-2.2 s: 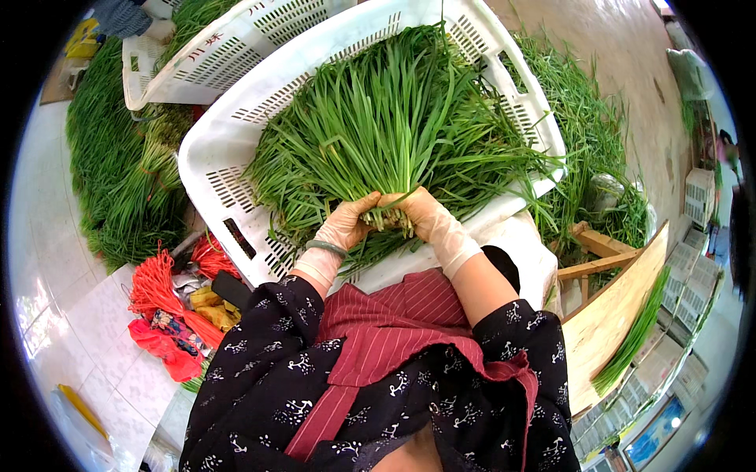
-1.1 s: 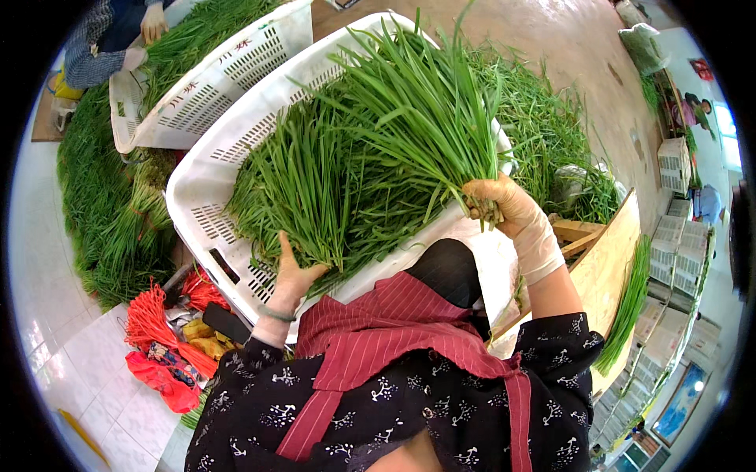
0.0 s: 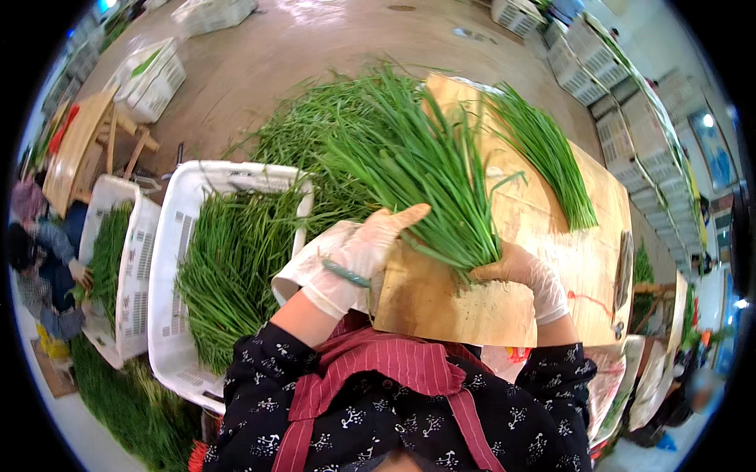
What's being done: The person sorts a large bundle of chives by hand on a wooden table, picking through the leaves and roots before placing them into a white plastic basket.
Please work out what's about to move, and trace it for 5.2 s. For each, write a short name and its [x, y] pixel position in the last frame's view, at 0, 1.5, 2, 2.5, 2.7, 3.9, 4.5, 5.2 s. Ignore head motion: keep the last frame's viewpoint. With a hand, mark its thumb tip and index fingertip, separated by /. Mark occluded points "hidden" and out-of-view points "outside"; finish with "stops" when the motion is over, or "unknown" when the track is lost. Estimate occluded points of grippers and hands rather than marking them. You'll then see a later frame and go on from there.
large bunch of green chives: [431, 183] [542, 139] [538, 94] [561, 117] [541, 105] [421, 97] [240, 64] [209, 90]
handful of chive leaf scraps: hidden hidden hidden hidden hidden hidden [467, 212] [395, 201]
left hand: [423, 206]/[429, 204] [557, 192]/[535, 114] [572, 165]/[557, 124] [571, 213]/[565, 121] [575, 184]/[559, 93] [442, 36]/[444, 34] [176, 1]/outside [108, 40]/[117, 35]
right hand: [476, 275]/[476, 244] [508, 192]/[518, 138] [521, 134]/[516, 107] [521, 137]/[524, 100] [506, 105]/[520, 81] [419, 247]/[445, 186] [474, 237]/[474, 218] [411, 210]/[411, 193]

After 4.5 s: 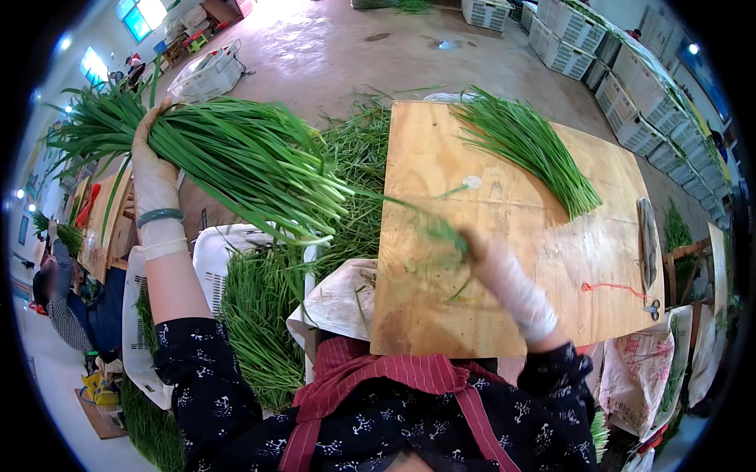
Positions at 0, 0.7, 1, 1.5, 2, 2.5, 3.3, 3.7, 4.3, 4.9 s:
large bunch of green chives: [219, 147] [196, 177] [204, 178] [208, 214] [197, 224] [197, 228] [211, 228] [210, 231] stops
handful of chive leaf scraps: [439, 230] [380, 232] [376, 212] [365, 165] [409, 63] hidden hidden hidden hidden hidden
left hand: [153, 112]/[167, 100] [111, 154]/[116, 150] [121, 148]/[137, 136] [130, 195]/[136, 187] [120, 211]/[121, 202] [129, 208]/[134, 199] [140, 214]/[144, 206] [142, 221]/[145, 211] [136, 235]/[143, 222] [142, 233]/[144, 222]
right hand: [451, 252]/[448, 234] [394, 238]/[394, 223] [308, 185]/[294, 166] [347, 194]/[344, 204] [402, 83]/[408, 88] [270, 165]/[262, 173] [301, 192]/[290, 185] [306, 187]/[296, 184] [332, 150]/[348, 138] [312, 210]/[317, 208]

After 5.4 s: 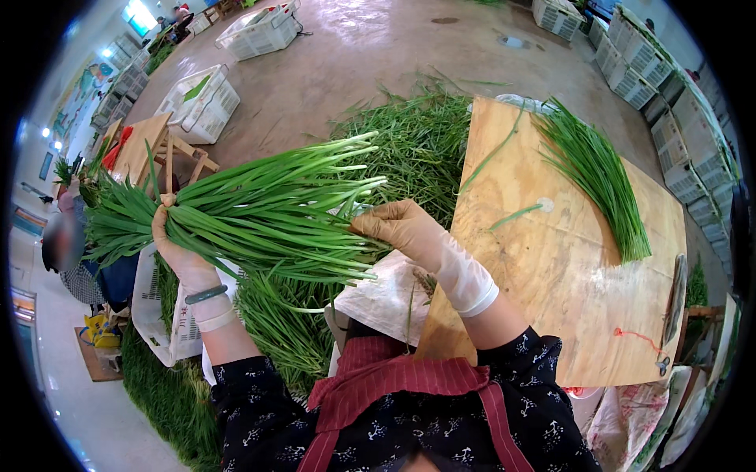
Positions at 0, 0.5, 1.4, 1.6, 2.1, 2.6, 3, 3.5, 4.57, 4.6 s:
large bunch of green chives: [246, 215] [239, 219] [257, 240] [267, 224] [252, 192] [261, 197] [265, 206] [270, 209] [250, 203] [252, 202]
left hand: [165, 208]/[168, 203] [154, 236]/[156, 218] [179, 222]/[188, 198] [179, 224]/[189, 204] [174, 228]/[181, 210] [173, 222]/[182, 199] [175, 223]/[182, 201] [174, 222]/[183, 200] [158, 239]/[165, 220] [159, 239]/[165, 221]
right hand: [357, 224]/[354, 227] [407, 173]/[417, 139] [359, 150]/[341, 161] [418, 149]/[399, 137] [427, 173]/[413, 168] [361, 161]/[353, 167] [355, 207]/[346, 190] [365, 212]/[356, 212] [459, 130]/[476, 120] [444, 145]/[461, 127]

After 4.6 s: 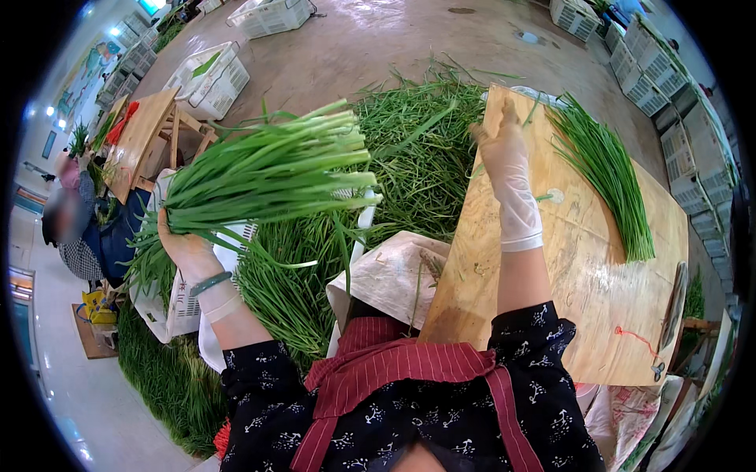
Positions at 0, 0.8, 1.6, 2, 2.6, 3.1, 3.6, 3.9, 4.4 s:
large bunch of green chives: [257, 177] [252, 172] [253, 186] [263, 185] [259, 185] [256, 184] [247, 115] [259, 79] [258, 95]
left hand: [161, 212]/[168, 194] [164, 211]/[170, 196] [160, 211]/[171, 193] [164, 203]/[176, 184] [164, 209]/[174, 191] [164, 204]/[173, 185] [175, 154]/[158, 140] [179, 115]/[159, 108] [177, 120]/[163, 112]
right hand: [456, 128]/[473, 111] [471, 128]/[456, 122] [435, 134]/[445, 109] [354, 184]/[348, 170] [453, 140]/[446, 118] [450, 127]/[432, 119] [341, 220]/[337, 189] [376, 234]/[369, 225] [470, 153]/[448, 158]

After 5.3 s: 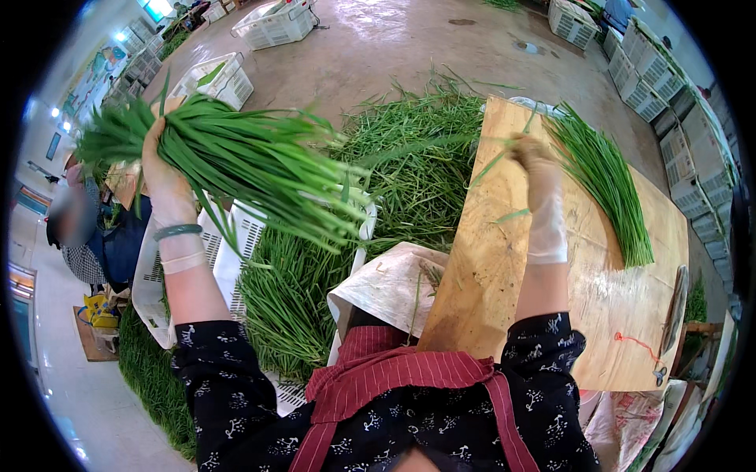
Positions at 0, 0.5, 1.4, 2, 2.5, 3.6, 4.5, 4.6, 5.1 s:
large bunch of green chives: [230, 156] [180, 134] [240, 191] [210, 211] [206, 228] [218, 221] [224, 215] [229, 210] [232, 218]
left hand: [157, 124]/[171, 110] [132, 96]/[153, 80] [158, 177]/[168, 166] [129, 204]/[140, 198] [125, 225]/[132, 211] [128, 239]/[130, 225] [139, 244]/[139, 224] [141, 239]/[141, 218] [149, 241]/[147, 221]
right hand: [524, 143]/[521, 134] [434, 169]/[433, 158] [375, 161]/[360, 151] [379, 149]/[367, 179] [366, 181]/[351, 194] [352, 202]/[352, 212] [378, 213]/[371, 205] [343, 227]/[337, 216] [329, 251]/[319, 248]

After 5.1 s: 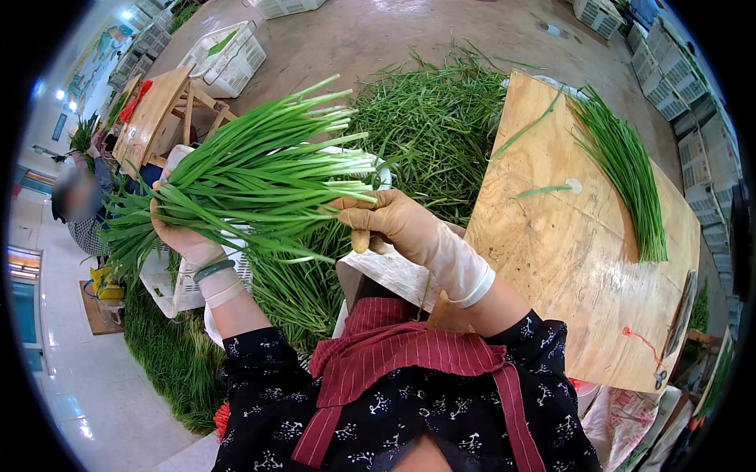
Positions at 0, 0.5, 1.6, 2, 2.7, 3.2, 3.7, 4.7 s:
large bunch of green chives: [242, 179] [240, 177] [263, 194] [257, 204] [252, 212] [246, 212] [243, 199] [382, 26]
left hand: [154, 204]/[153, 184] [156, 204]/[155, 184] [179, 195]/[181, 188] [168, 206]/[174, 198] [166, 211]/[168, 202] [163, 219]/[167, 201] [166, 201]/[174, 183] outside
right hand: [344, 215]/[333, 211] [414, 238]/[403, 235] [363, 285]/[345, 281] [433, 140]/[423, 130] [343, 199]/[348, 182] [477, 120]/[480, 109] [405, 151]/[396, 147] [525, 298]/[522, 292]

